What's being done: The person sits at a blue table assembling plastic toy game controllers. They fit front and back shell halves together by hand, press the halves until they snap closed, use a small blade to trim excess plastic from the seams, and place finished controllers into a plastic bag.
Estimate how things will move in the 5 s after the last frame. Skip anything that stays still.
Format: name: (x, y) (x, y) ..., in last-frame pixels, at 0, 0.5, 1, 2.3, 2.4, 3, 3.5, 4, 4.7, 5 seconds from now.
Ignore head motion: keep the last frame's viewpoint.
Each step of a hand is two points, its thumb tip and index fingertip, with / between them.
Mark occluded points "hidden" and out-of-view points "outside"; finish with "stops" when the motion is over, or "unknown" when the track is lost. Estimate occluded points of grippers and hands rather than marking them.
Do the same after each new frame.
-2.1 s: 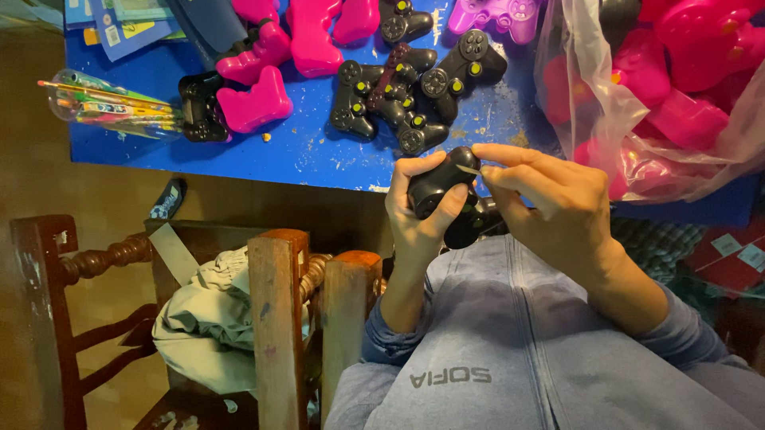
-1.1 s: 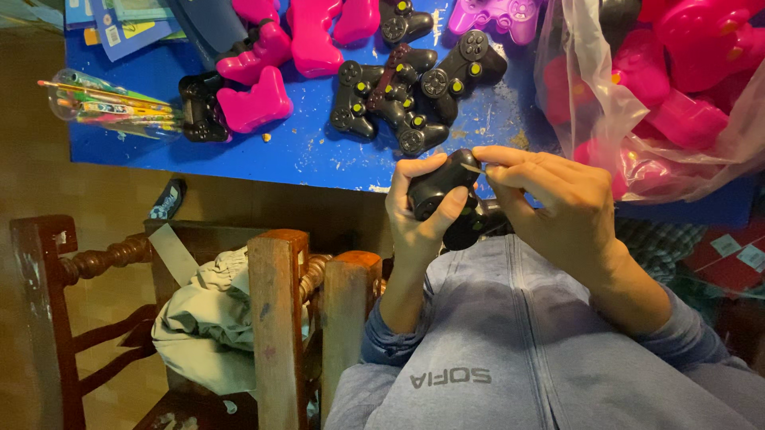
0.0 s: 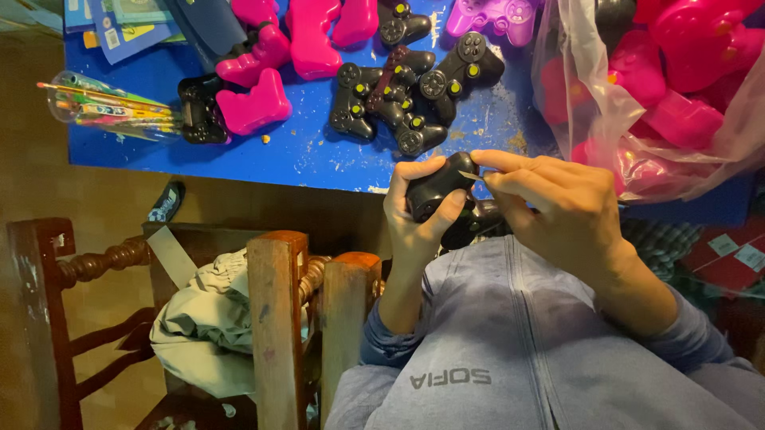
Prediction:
small craft knife: (480, 179) (477, 180) (478, 178) (475, 182) (477, 178) (479, 183) (529, 149) (537, 150) (522, 188) (528, 191)
left hand: (460, 194)/(442, 168) (459, 192)/(442, 166) (460, 188)/(442, 161) (459, 192)/(439, 164) (459, 192)/(440, 164) (460, 187)/(441, 159) (475, 195)/(453, 165) (467, 187)/(452, 159) (478, 197)/(450, 167) (478, 197)/(451, 168)
right hand: (498, 182)/(499, 182) (494, 186)/(501, 188) (493, 180)/(499, 185) (487, 186)/(496, 191) (488, 177)/(495, 180) (483, 188)/(492, 183) (486, 175)/(484, 152) (533, 129)/(514, 138) (503, 177)/(510, 175) (502, 186)/(513, 181)

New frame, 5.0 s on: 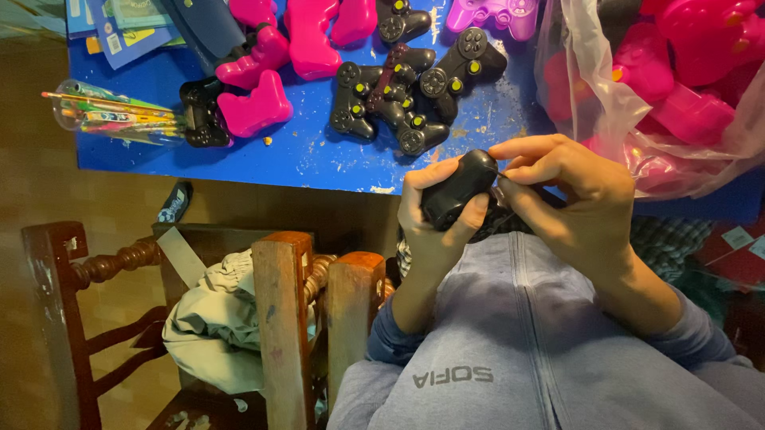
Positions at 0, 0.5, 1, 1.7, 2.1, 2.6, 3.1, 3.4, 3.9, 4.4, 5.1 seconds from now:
small craft knife: (532, 190) (531, 192) (529, 197) (526, 199) (524, 202) stops
right hand: (506, 185)/(517, 180) (503, 187)/(517, 183) (496, 187)/(518, 185) (496, 187)/(517, 186) (493, 188)/(518, 193) (495, 190)/(521, 196) (488, 196)/(513, 198) (490, 197)/(513, 201) (493, 196)/(515, 196) (491, 198)/(516, 200) (489, 193)/(509, 194)

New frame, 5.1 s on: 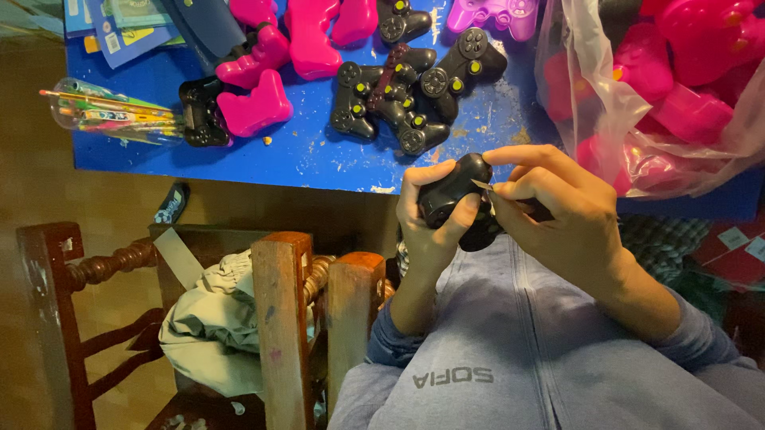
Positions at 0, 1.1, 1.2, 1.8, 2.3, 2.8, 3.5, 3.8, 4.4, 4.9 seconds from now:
black toy controller: (463, 201) (464, 203) (464, 204) (463, 205) (462, 206) (462, 204) (459, 205) (461, 205) (472, 209) (481, 191)
left hand: (474, 198)/(451, 170) (476, 200)/(452, 171) (477, 199)/(451, 172) (475, 202)/(451, 175) (477, 203)/(450, 176) (476, 200)/(450, 174) (473, 200)/(451, 172) (474, 197)/(453, 170) (460, 172)/(463, 151) (465, 166)/(464, 147)
right hand: (490, 192)/(510, 194) (496, 188)/(519, 188) (497, 191)/(519, 189) (501, 194)/(513, 191) (506, 191)/(515, 188) (500, 194)/(516, 191) (497, 197)/(519, 194) (497, 192)/(518, 190) (488, 152)/(490, 144) (482, 166)/(482, 146)

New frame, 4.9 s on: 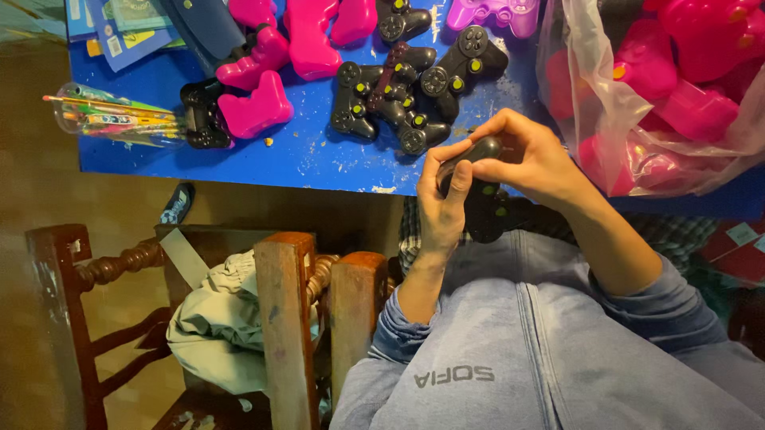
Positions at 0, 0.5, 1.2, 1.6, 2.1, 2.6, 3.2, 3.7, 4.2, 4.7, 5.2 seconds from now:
black toy controller: (482, 191) (483, 186) (665, 16) outside outside stops
clear plastic bag of controllers: (657, 98) (657, 98) (704, 76) (723, 64) (751, 48) (703, 54) (710, 47) (693, 29) (664, 52) stops
purple hollow front shell: (494, 11) (494, 11) (494, 11) (494, 11) (494, 11) (494, 11) (494, 11) (494, 11) (453, 20) (460, 46) (463, 38)
left hand: (466, 165)/(466, 146) (444, 162)/(455, 135) (589, 64)/(577, 22) (583, 28)/outside (408, 13)/outside (544, 52)/(550, 12) (475, 64)/(461, 20) (459, 72)/(431, 11) (449, 66)/(402, 13) outside outside
right hand: (484, 164)/(484, 144) (526, 141)/(500, 140) (664, 57)/(700, 22) (589, 48)/outside unknown

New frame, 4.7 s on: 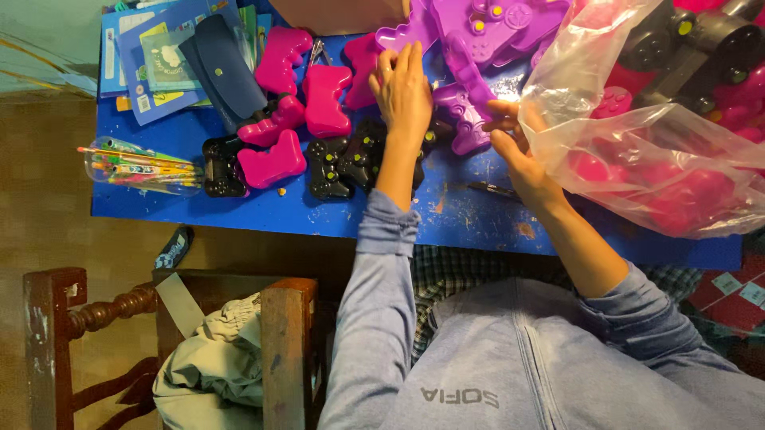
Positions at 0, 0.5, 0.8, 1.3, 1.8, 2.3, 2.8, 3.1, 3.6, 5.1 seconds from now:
purple smooth back shell: (406, 31) (411, 75) (438, 145) (423, 157) (405, 171) (397, 188) (412, 186) (434, 184) (425, 201) (442, 209)
purple front shell with yellow buttons: (470, 76) (497, 74) (510, 96) (517, 153) (456, 183) (487, 154) (470, 164) (464, 170) (470, 162) (476, 199)
left hand: (428, 66)/(420, 21) (392, 75)/(385, 47) (382, 149)/(381, 129) (383, 180)/(378, 168) (377, 206)/(371, 196) (380, 218)/(372, 215) (370, 214)/(366, 200) (377, 206)/(383, 191) (412, 197)/(430, 186) (457, 236)/(458, 201)
right hand: (492, 136)/(492, 103) (523, 119)/(522, 84) (559, 122)/(534, 104) (509, 181)/(484, 159) (501, 191)/(483, 187) (522, 177)/(500, 166) (507, 181)/(493, 166) (496, 188)/(482, 170) (499, 200)/(491, 173) (480, 235)/(485, 176)

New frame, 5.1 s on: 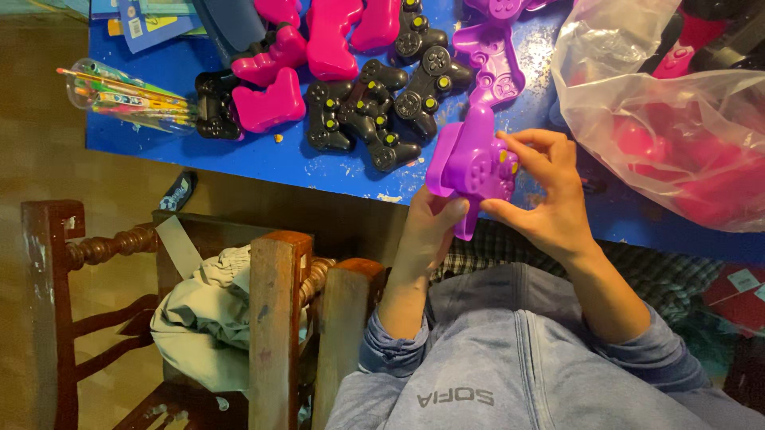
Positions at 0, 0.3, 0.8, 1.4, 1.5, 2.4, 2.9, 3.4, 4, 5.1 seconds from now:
purple smooth back shell: (447, 170) (441, 174) (443, 169) (455, 164) (471, 173) (480, 174) (488, 181) (495, 185) (506, 170) (505, 198)
purple front shell with yellow buttons: (486, 161) (524, 141) (521, 145) (484, 174) (494, 171) (505, 178) (513, 184) (521, 184) (526, 160) (503, 176)
left hand: (461, 202)/(468, 165) (430, 196)/(462, 152) (414, 170)/(464, 156) (480, 192)/(465, 143) (491, 195)/(465, 137) (498, 203)/(469, 141) (509, 218)/(472, 146) (516, 244)/(465, 157) (519, 201)/(464, 141) (482, 217)/(455, 167)
right hand: (486, 203)/(501, 139) (553, 163)/(519, 136) (521, 190)/(525, 142) (505, 196)/(501, 172) (499, 197)/(505, 169) (504, 212)/(520, 147) (510, 223)/(526, 157) (512, 229)/(525, 171) (575, 194)/(525, 153) (526, 220)/(552, 141)

